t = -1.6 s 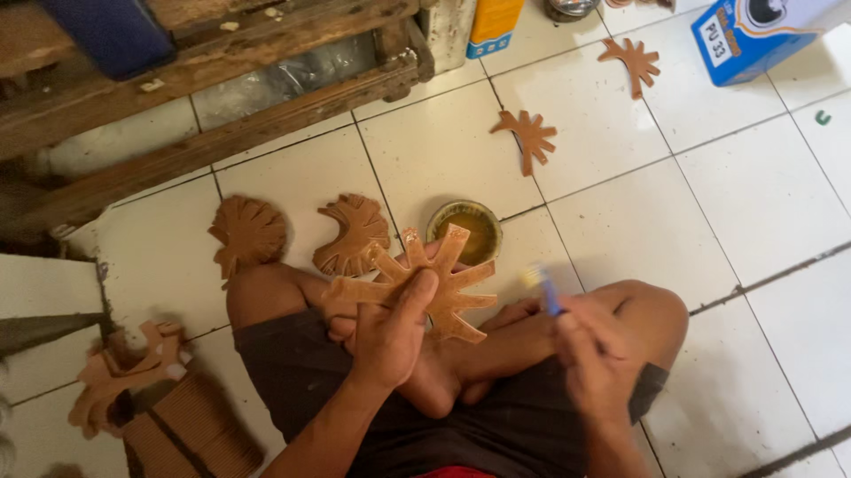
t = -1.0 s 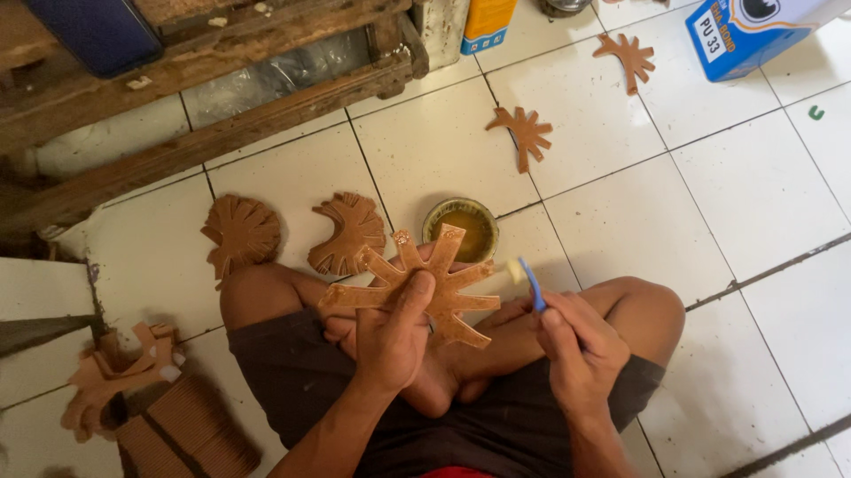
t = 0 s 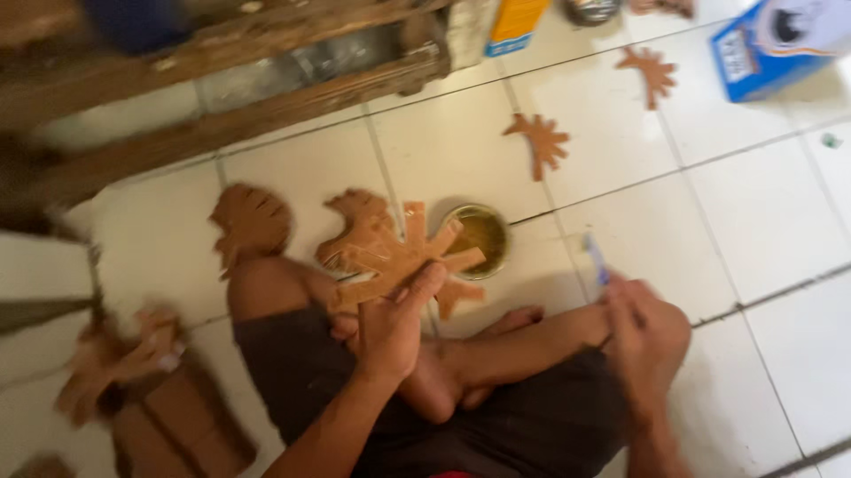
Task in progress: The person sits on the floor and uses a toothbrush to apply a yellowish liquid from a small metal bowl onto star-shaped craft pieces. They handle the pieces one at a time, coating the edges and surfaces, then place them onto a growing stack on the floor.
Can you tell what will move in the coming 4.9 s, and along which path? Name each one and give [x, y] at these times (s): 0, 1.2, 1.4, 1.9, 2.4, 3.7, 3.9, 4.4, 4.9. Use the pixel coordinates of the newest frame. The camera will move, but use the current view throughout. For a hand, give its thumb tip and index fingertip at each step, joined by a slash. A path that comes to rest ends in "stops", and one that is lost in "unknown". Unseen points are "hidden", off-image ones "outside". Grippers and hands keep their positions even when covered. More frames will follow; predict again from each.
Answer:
blue toothbrush: [600, 266] [559, 300] [529, 292] [539, 305] [647, 232] [631, 221] [629, 220] [631, 223] [624, 221]
brown star-shaped piece: [410, 259] [442, 264] [451, 272] [461, 267] [502, 204] [623, 61] [624, 72] [637, 73] [633, 78]
left hand: [431, 276]/[430, 258] [458, 280]/[460, 254] [465, 281]/[470, 253] [467, 276]/[462, 236] [452, 221]/[460, 226] [574, 82]/[580, 84] [577, 94]/[578, 96] [597, 88]/[597, 97] [590, 94]/[589, 100]
right hand: [608, 290]/[609, 281] [574, 318]/[566, 302] [544, 316]/[540, 298] [552, 322]/[546, 303] [657, 237]/[644, 227] [641, 226]/[626, 212] [640, 226]/[626, 213] [641, 228]/[627, 214] [637, 225]/[620, 212]

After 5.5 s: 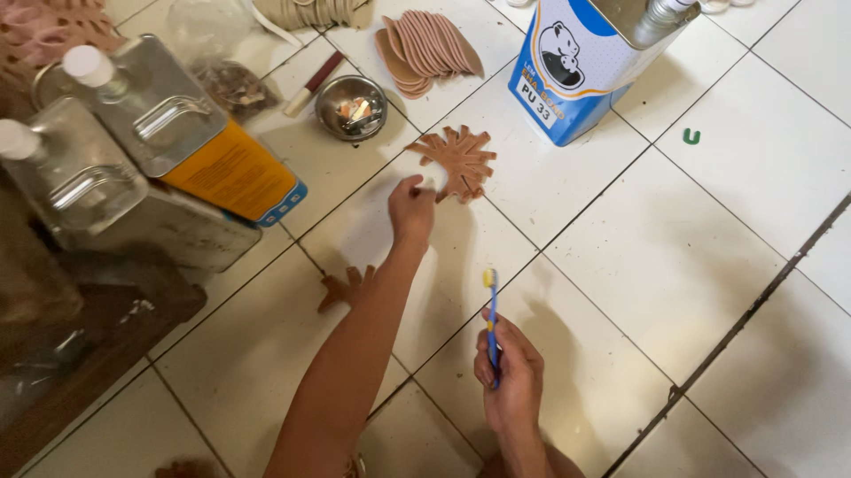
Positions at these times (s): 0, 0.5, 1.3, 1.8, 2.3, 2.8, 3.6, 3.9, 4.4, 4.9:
blue toothbrush: [492, 325] [441, 311] [500, 314] [496, 323] [493, 325] [473, 318] [408, 363] [376, 417] [488, 393] outside
brown star-shaped piece: [348, 289] [348, 289] [420, 206] [447, 161] [444, 161] [451, 165] stops
left hand: [432, 189]/[425, 177] [327, 300]/[333, 300] [408, 206]/[408, 208] [429, 166]/[430, 169] [424, 170]/[424, 174] [381, 236]/[385, 241] outside outside outside outside
right hand: [504, 326]/[482, 314] [451, 319]/[440, 308] [512, 314]/[495, 300] [510, 326]/[491, 308] [508, 328]/[490, 311] [482, 320]/[466, 307] [424, 376]/[417, 364] [393, 427]/[390, 410] [516, 411]/[497, 385] outside

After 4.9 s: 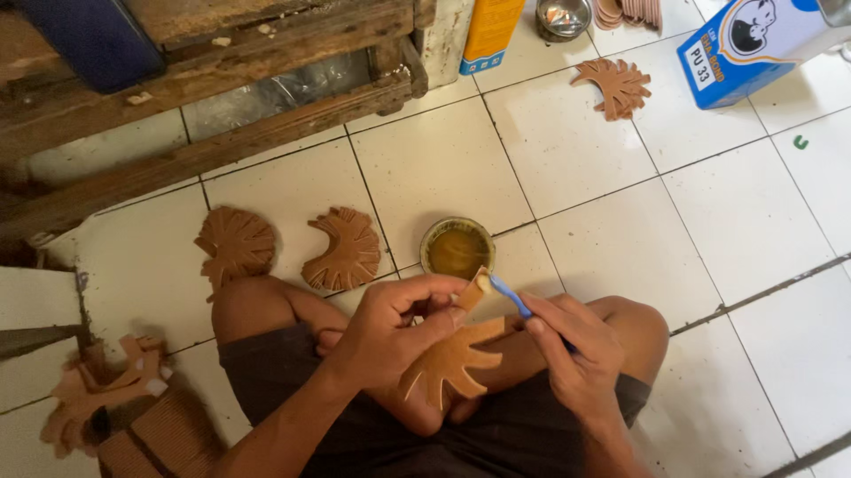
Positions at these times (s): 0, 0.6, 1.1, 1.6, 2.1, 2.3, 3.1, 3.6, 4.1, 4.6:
blue toothbrush: [512, 297] [510, 283] [518, 313] [520, 313] [469, 254] [501, 265] [516, 307] [561, 272] [492, 302] [525, 273]
brown star-shaped piece: [445, 351] [443, 363] [452, 342] [451, 345] [396, 307] [399, 311] [436, 346] [411, 314] [416, 329] [408, 308]
left hand: [460, 318]/[468, 291] [455, 332]/[467, 298] [455, 325]/[469, 300] [459, 326]/[470, 303] [383, 309]/[391, 294] [398, 317]/[406, 298] [447, 341]/[457, 300] [418, 316]/[431, 294] [429, 329]/[445, 300] [416, 334]/[427, 303]
right hand: [534, 314]/[530, 292] [543, 311]/[537, 295] [536, 333]/[531, 313] [541, 324]/[531, 307] [481, 267]/[479, 259] [528, 280]/[517, 266] [529, 319]/[522, 300] [573, 294]/[563, 278] [516, 318]/[506, 298] [542, 291]/[530, 272]

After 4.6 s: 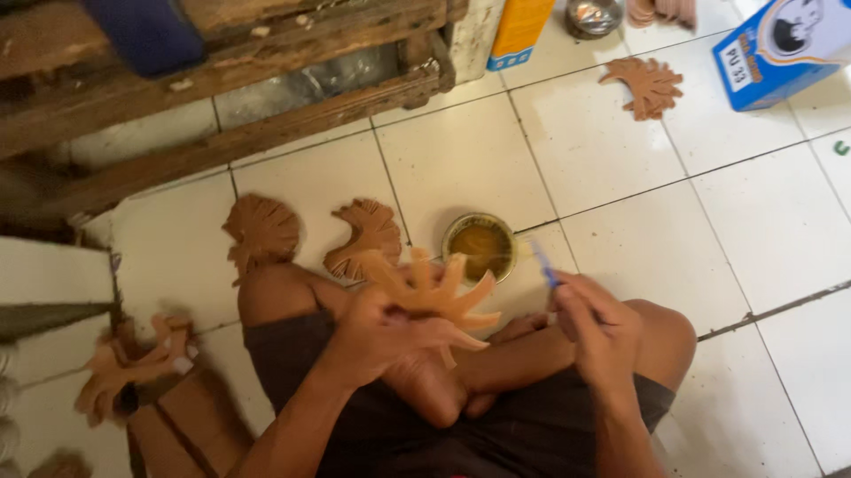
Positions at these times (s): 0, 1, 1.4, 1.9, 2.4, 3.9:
blue toothbrush: [547, 270] [522, 301] [510, 307] [565, 277] [533, 294] [546, 284]
brown star-shaped piece: [429, 299] [427, 311] [427, 314] [409, 306] [426, 294] [425, 266]
left hand: [437, 324]/[448, 295] [448, 337]/[455, 301] [447, 334]/[457, 289] [439, 318]/[440, 281] [452, 299]/[452, 263] [454, 284]/[454, 248]
right hand: [563, 289]/[552, 269] [542, 322]/[534, 303] [532, 323]/[524, 306] [572, 301]/[560, 283] [540, 318]/[535, 297] [559, 310]/[559, 290]

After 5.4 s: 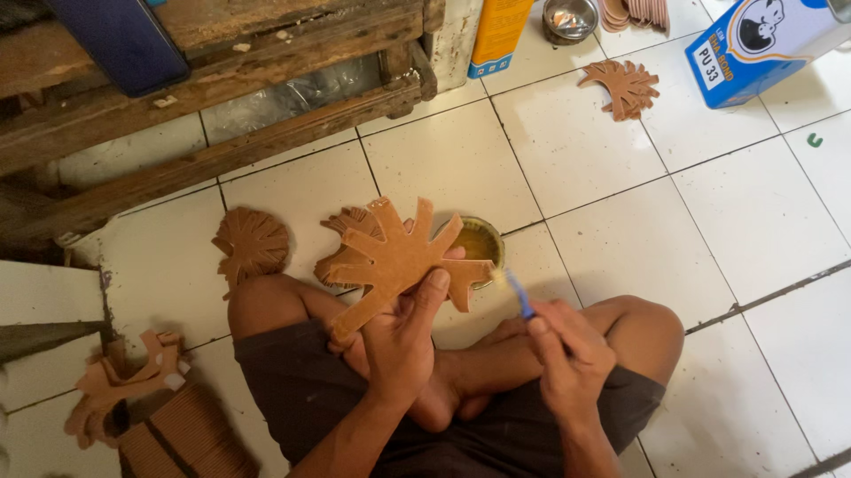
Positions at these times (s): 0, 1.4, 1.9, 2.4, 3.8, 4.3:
blue toothbrush: [520, 296] [615, 238] [609, 250] [603, 255] [586, 242] [536, 228]
brown star-shaped piece: [403, 260] [574, 107] [590, 95] [598, 92] [616, 91] [616, 91]
left hand: [439, 277]/[437, 246] [540, 124]/[541, 129] [563, 104]/[566, 115] [567, 104]/[572, 113] [532, 144]/[532, 138] [415, 38]/outside
right hand: [534, 314]/[528, 294] [627, 237]/[609, 231] [624, 250]/[605, 243] [617, 254]/[597, 246] [596, 242]/[579, 238] [549, 237]/[537, 239]

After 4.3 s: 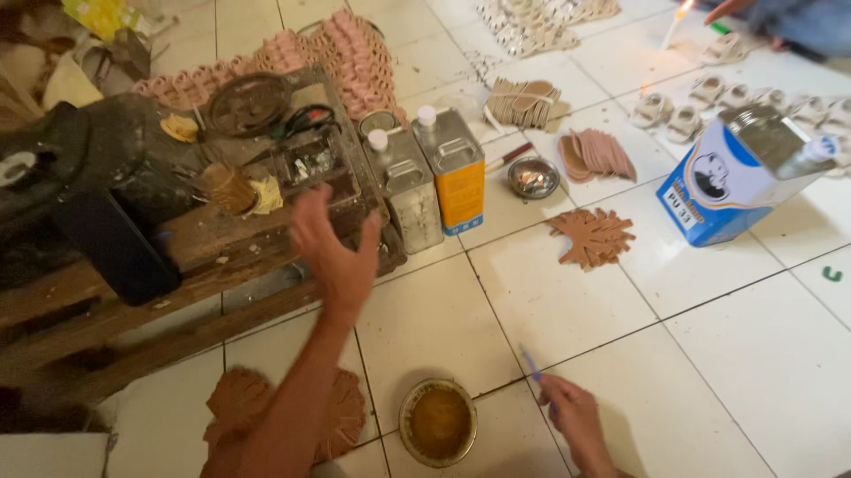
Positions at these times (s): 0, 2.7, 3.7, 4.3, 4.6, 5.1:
blue toothbrush: [535, 369] hidden [476, 394] [479, 405] [465, 408] [602, 416]
brown star-shaped piece: hidden hidden [347, 396] [355, 384] [351, 386] [337, 441]
left hand: [375, 219]/[323, 187] [336, 67]/[248, 19] [330, 357]/[329, 348] [366, 395]/[349, 386] [356, 399]/[347, 396] [337, 444]/[342, 429]
right hand: [548, 381]/[537, 381] [503, 354]/[502, 365] [488, 406]/[484, 392] [491, 422]/[489, 408] [474, 419]/[473, 405] [617, 435]/[612, 414]

